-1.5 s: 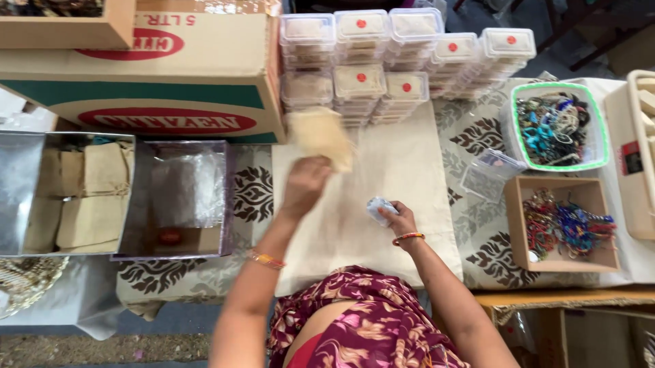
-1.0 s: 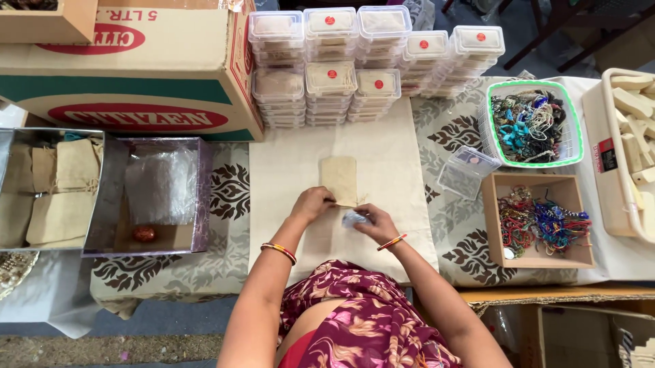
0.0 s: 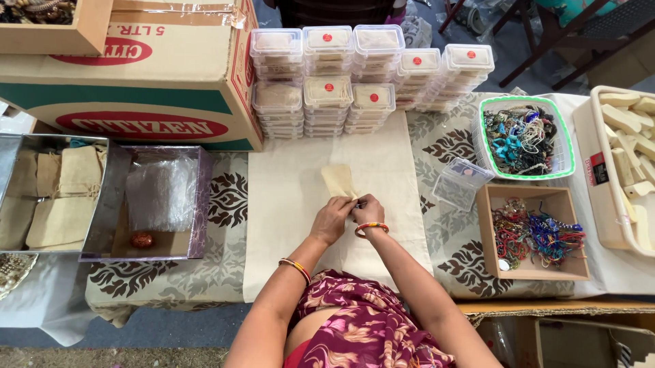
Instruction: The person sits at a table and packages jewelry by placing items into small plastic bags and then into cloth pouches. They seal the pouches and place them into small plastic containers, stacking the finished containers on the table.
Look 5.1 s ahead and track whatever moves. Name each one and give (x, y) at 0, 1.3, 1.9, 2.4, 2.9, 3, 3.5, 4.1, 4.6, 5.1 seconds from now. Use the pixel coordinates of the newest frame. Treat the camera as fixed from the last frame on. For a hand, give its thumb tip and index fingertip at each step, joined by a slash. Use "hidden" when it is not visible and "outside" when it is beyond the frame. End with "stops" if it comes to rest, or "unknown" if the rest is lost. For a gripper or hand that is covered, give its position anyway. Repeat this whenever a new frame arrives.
beige cloth drawstring pouch: (339, 182) (339, 173) (345, 172) (351, 183) (357, 197) (359, 194) (348, 205) (373, 212) (424, 201) (345, 212)
small clear plastic container with hinged lid: (462, 183) (462, 183) (462, 183) (462, 183) (462, 183) (462, 183) (462, 183) (462, 183) (436, 178) (338, 197)
left hand: (341, 214)/(353, 200) (332, 199)/(334, 194) (314, 170)/(316, 165) (312, 198)/(313, 195) (358, 188)/(356, 184) (356, 196)/(354, 192) (351, 209)/(348, 208) (371, 218)/(369, 198) (381, 208)/(380, 199) (334, 214)/(334, 188)
right hand: (351, 206)/(358, 203) (356, 188)/(354, 179) (381, 167)/(382, 162) (395, 201)/(394, 198) (345, 230)/(344, 213) (349, 228)/(346, 216) (353, 201)/(353, 196) (372, 226)/(377, 206) (426, 213)/(430, 196) (354, 223)/(346, 206)

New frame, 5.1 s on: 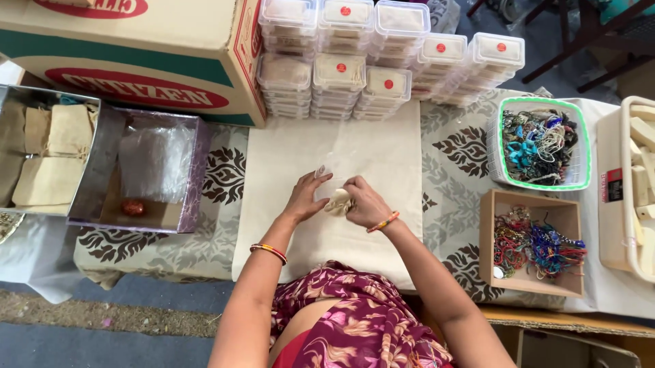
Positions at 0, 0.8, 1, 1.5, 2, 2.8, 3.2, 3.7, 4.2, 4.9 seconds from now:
small clear plastic container with hinged lid: (333, 186) (331, 193) (329, 194) (328, 195) (328, 201) (333, 208) (331, 209) (334, 202) (335, 203) (378, 109)
left hand: (328, 202)/(330, 175) (329, 214)/(331, 188) (325, 212)/(331, 189) (319, 210)/(328, 189) (320, 216)/(331, 201) (316, 212)/(327, 195) (318, 219)/(319, 192) (324, 208)/(326, 190) (323, 205)/(326, 189) (296, 212)/(294, 171)
right hand: (346, 215)/(340, 196) (339, 217)/(332, 207) (334, 210)/(339, 202) (337, 205)/(343, 186) (345, 208)/(336, 191) (343, 217)/(343, 195) (340, 221)/(342, 198) (347, 210)/(351, 194) (348, 209)/(349, 189) (389, 133)/(396, 118)

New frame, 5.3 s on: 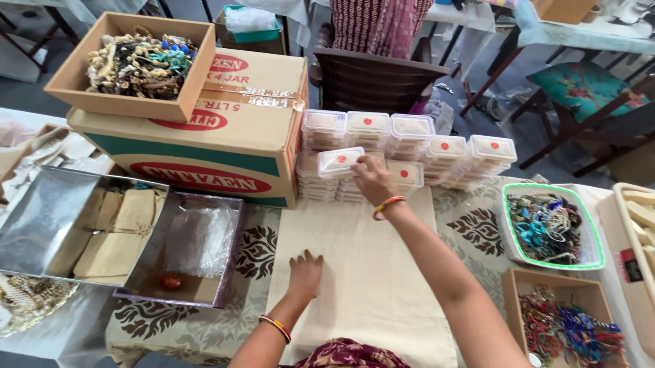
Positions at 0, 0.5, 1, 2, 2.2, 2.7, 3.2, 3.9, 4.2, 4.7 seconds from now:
small clear plastic container with hinged lid: (340, 162) (314, 160) stops
white multi-strand bead necklace: (559, 221) (559, 221) (559, 221) (571, 210) (582, 209) (429, 243) (372, 251) (369, 255) stops
left hand: (311, 286)/(318, 255) (312, 278)/(320, 257) (312, 271)/(317, 252) (311, 270)/(315, 251) (319, 275)/(320, 254) (425, 262)/(415, 252) (369, 249)/(368, 251) (366, 258)/(366, 254) (365, 260)/(366, 254) (363, 253)/(365, 254)
right hand: (356, 176)/(354, 167) (346, 192)/(347, 175) (546, 245)/(552, 239) (588, 194)/(575, 196) (646, 183)/(605, 192) (464, 219)/(451, 225) (378, 258)/(373, 248) (373, 258)/(374, 253) (373, 256)/(373, 250) (368, 262)/(372, 253)

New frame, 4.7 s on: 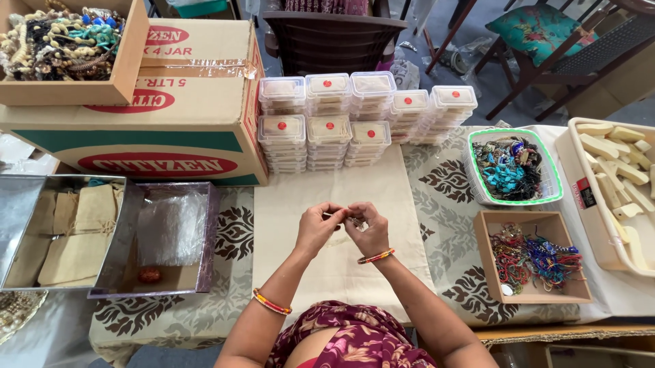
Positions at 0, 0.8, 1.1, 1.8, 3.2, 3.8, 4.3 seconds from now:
white multi-strand bead necklace: (346, 216) (347, 215) (347, 201) (343, 204) (344, 220) (345, 205) (333, 193)
left hand: (342, 210)/(344, 212) (346, 210)/(344, 223) (343, 197)/(351, 207) (340, 200)/(337, 203) (340, 214)/(339, 225) (339, 196)/(353, 199) (338, 197)/(336, 199)

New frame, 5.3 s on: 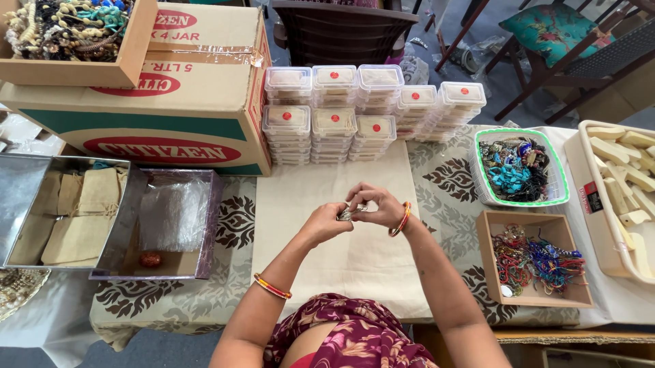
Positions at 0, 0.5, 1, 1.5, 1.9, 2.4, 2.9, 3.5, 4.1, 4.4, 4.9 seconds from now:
white multi-strand bead necklace: (347, 213) (348, 211) (345, 208) (347, 207) (345, 213) (340, 197) (343, 207) (331, 192) (343, 199) (346, 209) (336, 199)
left hand: (350, 228)/(350, 222) (349, 221)/(351, 210) (345, 217)/(349, 214) (340, 215)/(346, 211) (339, 217)/(335, 205) (338, 195)/(335, 190) (341, 204)/(344, 205) (331, 188)/(328, 181) (343, 196)/(344, 199) (348, 205)/(348, 211) (330, 188)/(333, 192)
right hand: (354, 220)/(352, 214) (353, 218)/(351, 212) (350, 223)/(348, 201) (346, 217)/(346, 200) (345, 217)/(348, 207) (339, 211)/(343, 191) (350, 204)/(349, 199) (334, 216)/(335, 201) (345, 200)/(358, 193) (348, 204)/(362, 203) (342, 219)/(347, 211)

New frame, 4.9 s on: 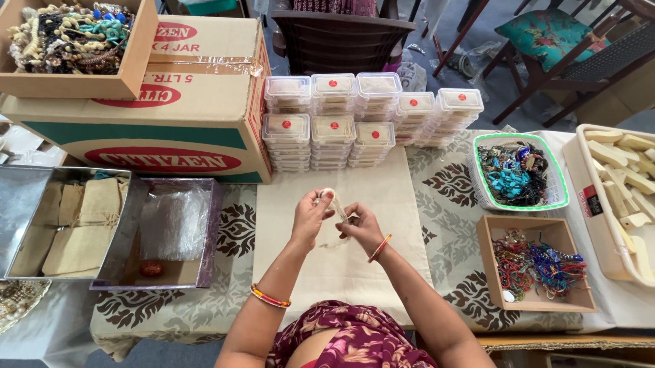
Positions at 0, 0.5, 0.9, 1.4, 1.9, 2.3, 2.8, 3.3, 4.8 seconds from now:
white multi-strand bead necklace: (335, 202) (334, 205) (340, 211) (331, 195) (327, 198) (338, 209) (339, 204) (339, 203) (360, 209)
left hand: (328, 192)/(332, 195) (337, 200)/(339, 202) (334, 199)/(347, 209) (324, 187)/(329, 193) (334, 197)/(326, 197) (332, 198)/(339, 208) (339, 205)/(340, 203) (339, 204)/(339, 200) (346, 214)/(346, 209)
right hand: (341, 222)/(345, 215) (336, 228)/(337, 218) (345, 204)/(343, 199) (339, 214)/(344, 203) (334, 220)/(326, 211) (340, 199)/(339, 193) (352, 195)/(341, 192) (352, 193)/(344, 188) (371, 210)/(367, 204)

